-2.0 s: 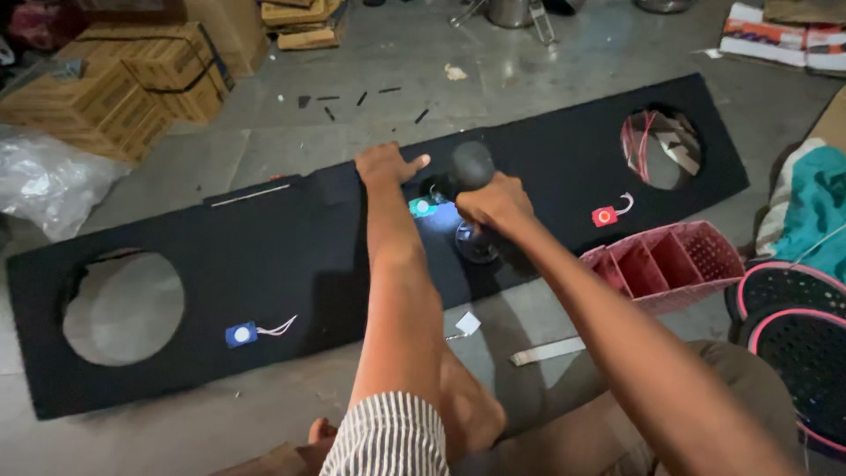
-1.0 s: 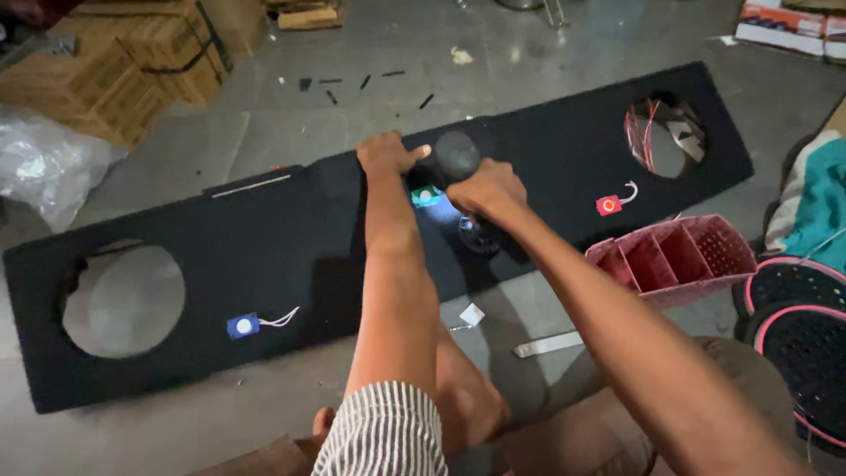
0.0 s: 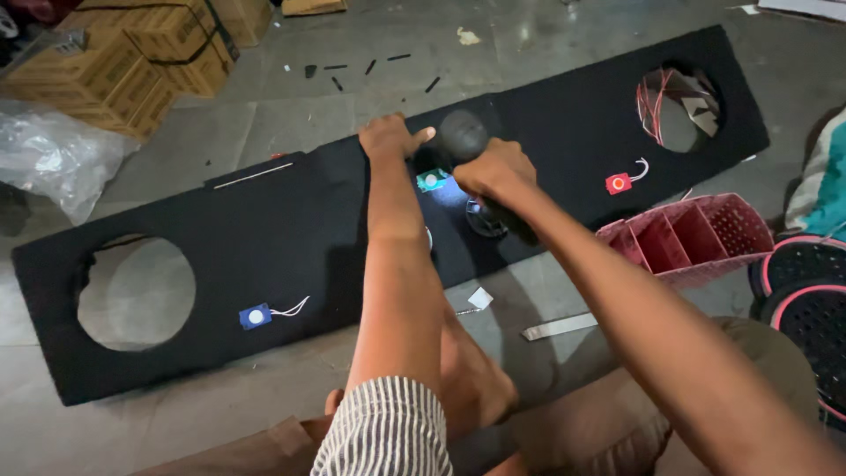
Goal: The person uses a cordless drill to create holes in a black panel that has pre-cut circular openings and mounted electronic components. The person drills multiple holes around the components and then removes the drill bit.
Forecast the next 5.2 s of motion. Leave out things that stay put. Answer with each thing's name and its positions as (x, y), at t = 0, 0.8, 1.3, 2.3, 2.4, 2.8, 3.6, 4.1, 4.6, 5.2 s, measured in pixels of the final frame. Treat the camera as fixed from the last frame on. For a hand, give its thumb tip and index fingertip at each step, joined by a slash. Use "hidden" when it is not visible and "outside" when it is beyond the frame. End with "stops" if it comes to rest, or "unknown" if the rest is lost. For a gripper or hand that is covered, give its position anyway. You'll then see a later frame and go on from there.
cordless drill: (471, 159) (479, 149) (477, 148) (478, 151) (483, 147) (503, 136) (549, 118) (579, 182) (554, 198) (561, 198)
long black panel with circular openings: (399, 218) (399, 218) (399, 218) (390, 217) (393, 213) (409, 199) (409, 199) (400, 202) stops
left hand: (433, 134)/(399, 124) (434, 138)/(393, 124) (428, 132)/(398, 117) (182, 232)/(171, 266) (193, 220)/(177, 252) (234, 200)/(196, 210) (242, 211)/(193, 214) (341, 167)/(344, 169) (419, 185)/(425, 177) (415, 183)/(419, 173)
right hand: (479, 193)/(485, 187) (482, 194)/(489, 188) (481, 190)/(485, 185) (475, 184)/(470, 176) (481, 182)/(481, 179) (496, 174)/(497, 172) (527, 157)/(525, 156) (556, 206)/(541, 215) (538, 224)/(518, 224) (546, 226)/(521, 222)

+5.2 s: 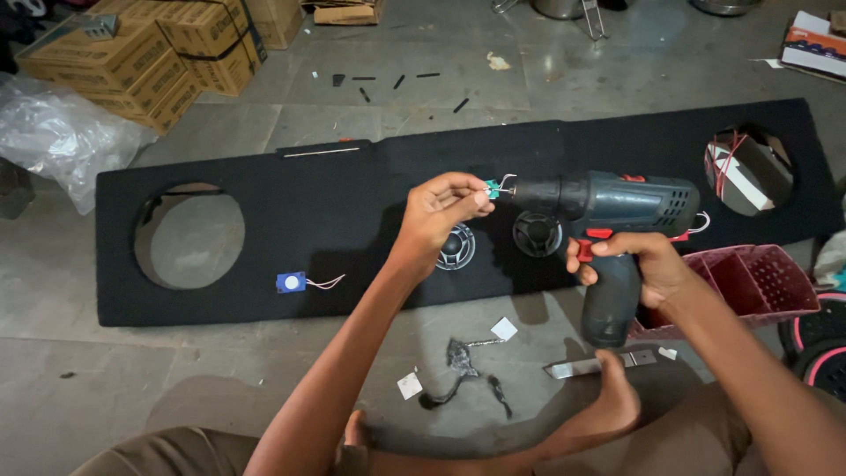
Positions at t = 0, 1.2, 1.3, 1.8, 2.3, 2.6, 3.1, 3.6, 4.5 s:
cordless drill: (619, 222) (531, 270) (529, 273) (518, 293) (517, 299) (515, 298) stops
left hand: (481, 197)/(484, 188) (474, 219)/(477, 230) (473, 214)/(476, 226) (456, 211)/(465, 236) (470, 223)/(470, 239) (468, 221)/(467, 242) (462, 221)/(462, 238) (439, 235)/(464, 244) (444, 231)/(463, 243)
right hand: (604, 248)/(575, 243) (513, 299)/(510, 278) (514, 300)/(512, 271) (502, 315)/(503, 263) (502, 323)/(510, 289) (503, 323)/(512, 291) (498, 326)/(504, 297) (499, 325)/(504, 286) (498, 328)/(500, 289)

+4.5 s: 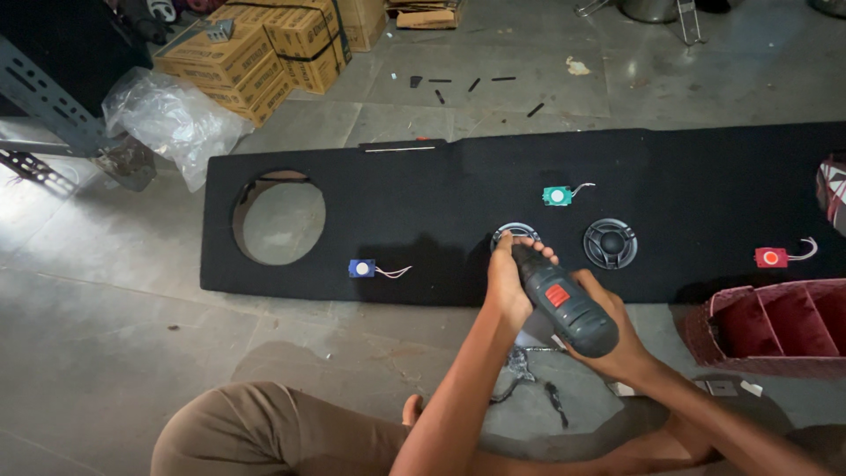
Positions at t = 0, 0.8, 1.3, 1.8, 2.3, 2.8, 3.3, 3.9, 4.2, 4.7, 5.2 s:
cordless drill: (568, 305) (572, 302) (567, 298) (558, 298) (549, 307) (545, 330) (545, 333) stops
left hand: (506, 231)/(525, 245) (514, 232)/(523, 239) (172, 320)/(151, 332) (148, 315)/(99, 312) (494, 236)/(497, 249) (506, 258)/(495, 268) (517, 262)/(497, 267) stops
right hand: (554, 332)/(561, 293) (560, 333)/(568, 287) (559, 323)/(563, 284) (556, 329)/(561, 282) (553, 334)/(555, 286) (545, 346)/(545, 297) (539, 349)/(536, 289) stops

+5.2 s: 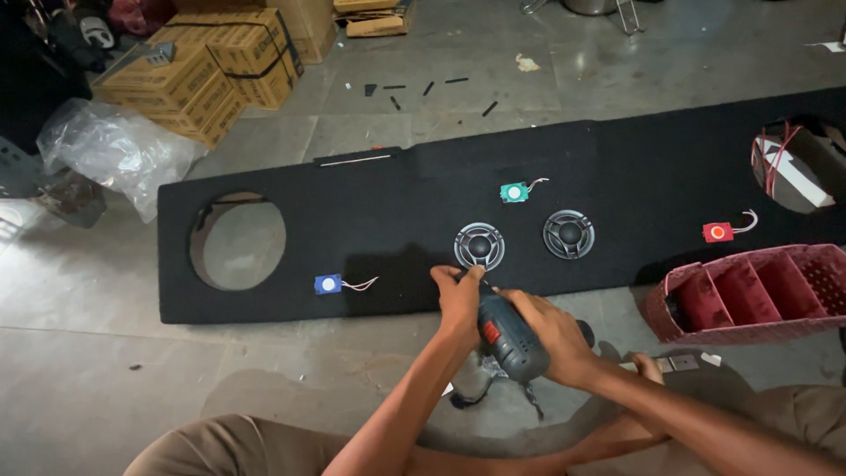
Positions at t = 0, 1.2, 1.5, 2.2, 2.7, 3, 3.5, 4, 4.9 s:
cordless drill: (513, 337) (513, 339) (514, 339) (514, 339) (513, 338) (507, 337) (532, 298) (534, 303) (513, 319)
left hand: (480, 269)/(459, 272) (478, 268)/(462, 272) (478, 268)/(462, 272) (481, 269)/(463, 275) (480, 268)/(463, 272) (502, 258)/(470, 250) (575, 293)/(531, 257) (575, 292)/(535, 263) (541, 267)/(519, 262)
right hand: (507, 344)/(500, 291) (508, 347)/(499, 294) (508, 350)/(499, 291) (510, 347)/(502, 294) (509, 351)/(502, 292) (524, 342)/(506, 289) (525, 310)/(525, 276) (532, 308)/(529, 282) (527, 338)/(526, 293)

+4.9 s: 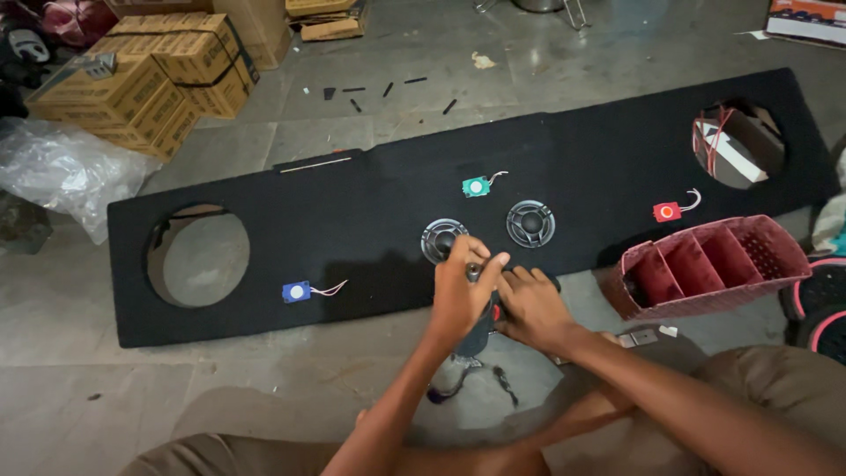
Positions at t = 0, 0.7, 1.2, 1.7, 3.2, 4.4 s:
cordless drill: (481, 311) (476, 307) (477, 312) (479, 300) (477, 296) (456, 243)
left hand: (504, 258)/(483, 255) (468, 268)/(447, 240) (465, 267)/(441, 239) (463, 265)/(446, 237) (464, 256)/(440, 230) (471, 270)/(430, 225)
right hand: (497, 328)/(493, 285) (500, 325)/(493, 279) (498, 322)/(491, 274) (497, 322)/(488, 270) (500, 308)/(489, 263) (474, 269)/(478, 239)

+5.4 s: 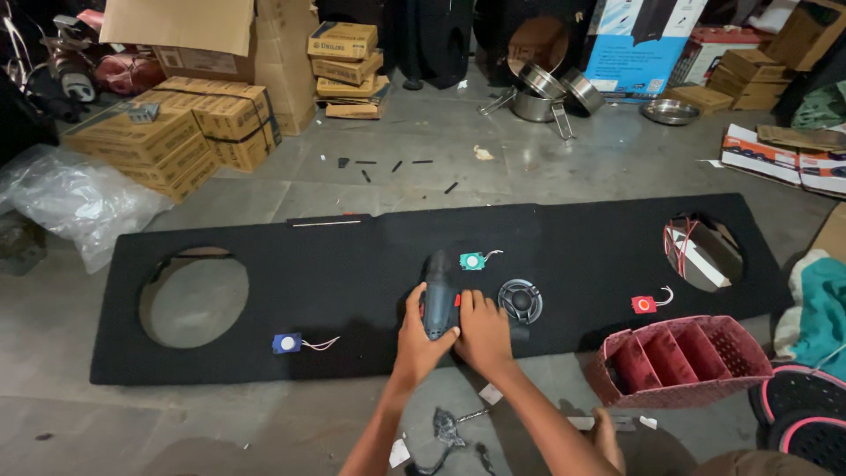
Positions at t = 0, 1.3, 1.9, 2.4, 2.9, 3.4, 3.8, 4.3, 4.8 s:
pink divided plastic basket: (678, 360) (748, 406) (817, 429) (801, 430) (785, 431) (767, 432) (767, 432) (767, 432) hidden
left hand: (456, 331)/(422, 284) (452, 328)/(419, 282) (452, 329)/(418, 283) (453, 327)/(419, 282) (452, 327)/(420, 283) (453, 331)/(420, 286) (454, 336)/(420, 292) (451, 337)/(422, 300) (451, 335)/(415, 304)
right hand: (459, 331)/(464, 301) (701, 377)/(677, 349) (742, 412)/(730, 370) (500, 358)/(473, 286) (459, 340)/(464, 287) (462, 341)/(467, 295) (464, 345)/(468, 301) (461, 345)/(466, 303) (459, 349)/(459, 309)

